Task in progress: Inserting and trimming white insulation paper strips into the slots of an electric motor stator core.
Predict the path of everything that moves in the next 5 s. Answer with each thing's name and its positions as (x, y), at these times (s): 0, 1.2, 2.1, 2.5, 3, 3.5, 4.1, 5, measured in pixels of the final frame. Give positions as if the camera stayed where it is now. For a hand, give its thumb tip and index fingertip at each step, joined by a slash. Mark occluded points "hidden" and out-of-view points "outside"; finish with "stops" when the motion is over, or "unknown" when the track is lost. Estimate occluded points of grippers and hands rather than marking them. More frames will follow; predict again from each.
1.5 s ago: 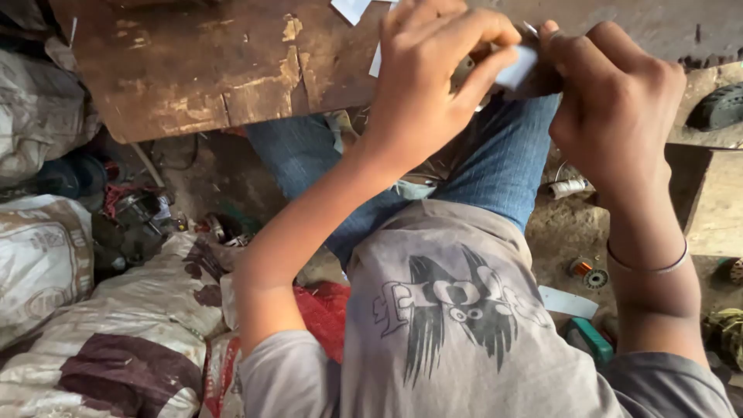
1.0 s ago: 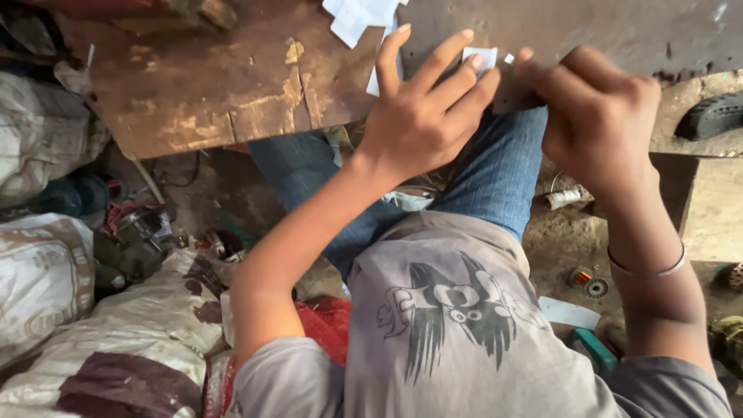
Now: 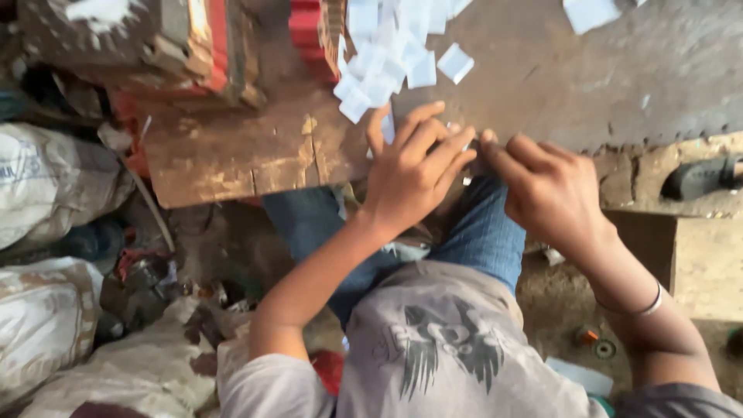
red-handled screwdriver: (477, 138) (591, 141) (481, 132) (480, 127) (481, 118) (488, 118) (487, 117) (467, 131)
small white insulation paper piece: hidden hidden (459, 137) (462, 134) (458, 126) (457, 145) (467, 154) (444, 127)
left hand: (469, 152)/(470, 129) (557, 61)/(584, 14) (471, 179)/(468, 145) (463, 142)/(467, 126) (482, 167)/(467, 130) (462, 179)/(473, 163) (444, 144)/(468, 113) (448, 169)/(450, 143)
right hand: (521, 174)/(483, 135) (608, 131)/(614, 110) (524, 160)/(488, 128) (518, 152)/(488, 127) (519, 148)/(489, 115) (520, 151)/(502, 124) (519, 143)/(495, 120) (506, 152)/(476, 128)

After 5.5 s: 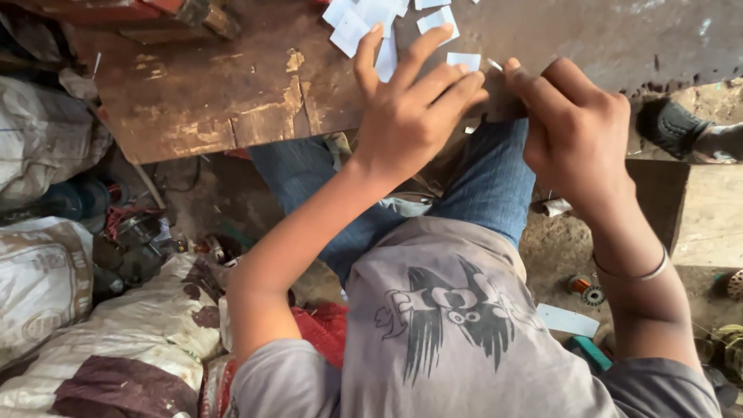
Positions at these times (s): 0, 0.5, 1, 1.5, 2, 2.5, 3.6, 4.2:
red-handled screwdriver: (497, 66) (503, 50) (594, 77) (508, 66) (484, 97) (499, 63) (500, 58) (488, 64)
left hand: (474, 91)/(472, 80) (466, 106)/(471, 82) (571, 3)/(567, 1) (457, 122)/(476, 96) (450, 119)/(466, 95) (476, 82)/(486, 54) (477, 116)/(485, 76) (457, 115)/(461, 104)
right hand: (542, 99)/(512, 74) (543, 71)/(519, 71) (614, 51)/(603, 38) (552, 90)/(526, 71) (522, 112)/(491, 89) (544, 86)/(512, 70) (538, 84)/(515, 68) (537, 92)/(507, 64)

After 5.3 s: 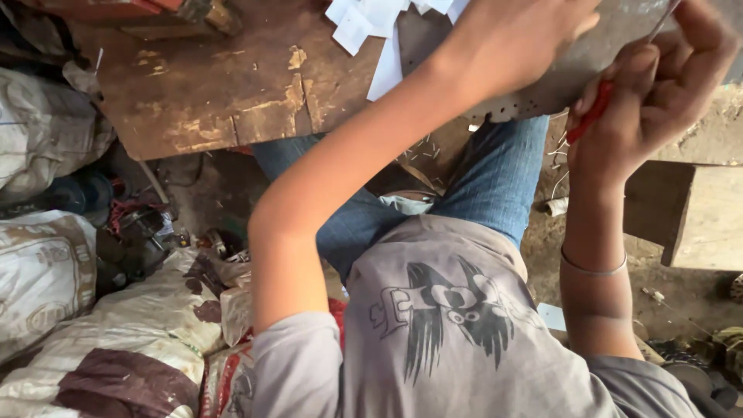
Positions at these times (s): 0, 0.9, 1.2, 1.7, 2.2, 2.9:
red-handled screwdriver: (615, 81) (497, 78) (499, 75) (496, 68) (498, 67) (495, 89)
small white insulation paper piece: hidden (474, 88) (465, 79) (473, 80) (451, 91) (473, 89)
left hand: (542, 28)/(547, 30) (471, 129)/(476, 90) (472, 95)/(479, 85) (489, 126)/(479, 86) (468, 125)/(467, 110) (450, 122)/(466, 101)
right hand: (651, 45)/(669, 19) (545, 97)/(515, 79) (542, 95)/(514, 74) (540, 96)/(511, 65) (537, 108)/(511, 62) (543, 105)/(504, 84)

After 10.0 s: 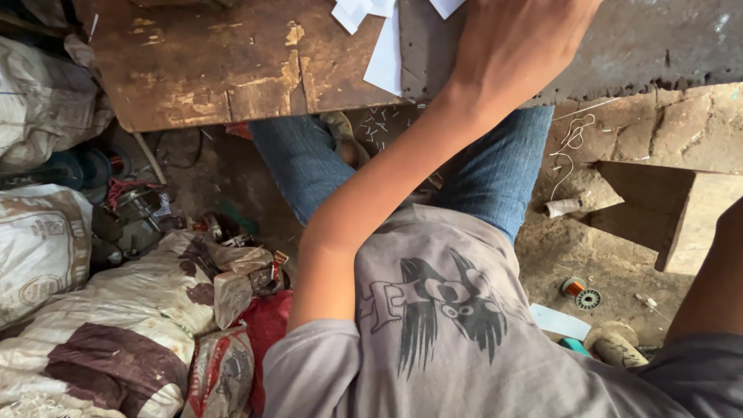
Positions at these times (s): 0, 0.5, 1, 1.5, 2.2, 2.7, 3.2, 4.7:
red-handled screwdriver: hidden hidden hidden (537, 58) (521, 56) (508, 55) (498, 85) (520, 42)
small white insulation paper piece: hidden hidden (501, 88) (500, 54) (491, 72) (486, 79) (482, 70) (504, 93)

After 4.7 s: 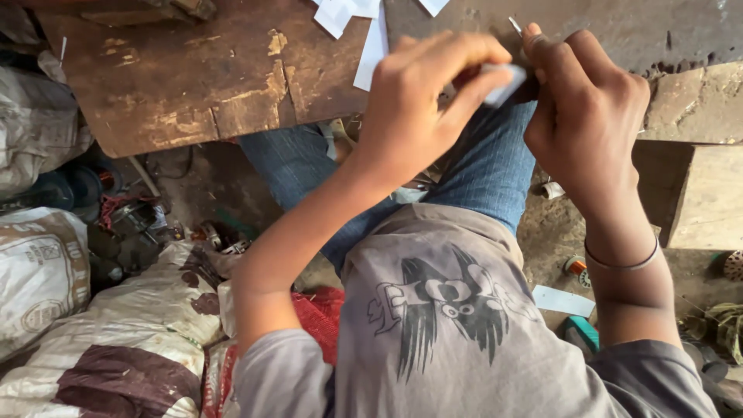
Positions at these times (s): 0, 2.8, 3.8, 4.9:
red-handled screwdriver: (517, 27) hidden (505, 50) (504, 39)
small white insulation paper piece: hidden (493, 63) (484, 63) (480, 53)
left hand: (501, 82)/(498, 65) (490, 98)/(495, 62) (479, 115)/(485, 61) (469, 104)/(481, 83)
right hand: (556, 71)/(530, 43) (659, 76)/(638, 62) (562, 84)/(522, 56) (551, 67)/(521, 53)

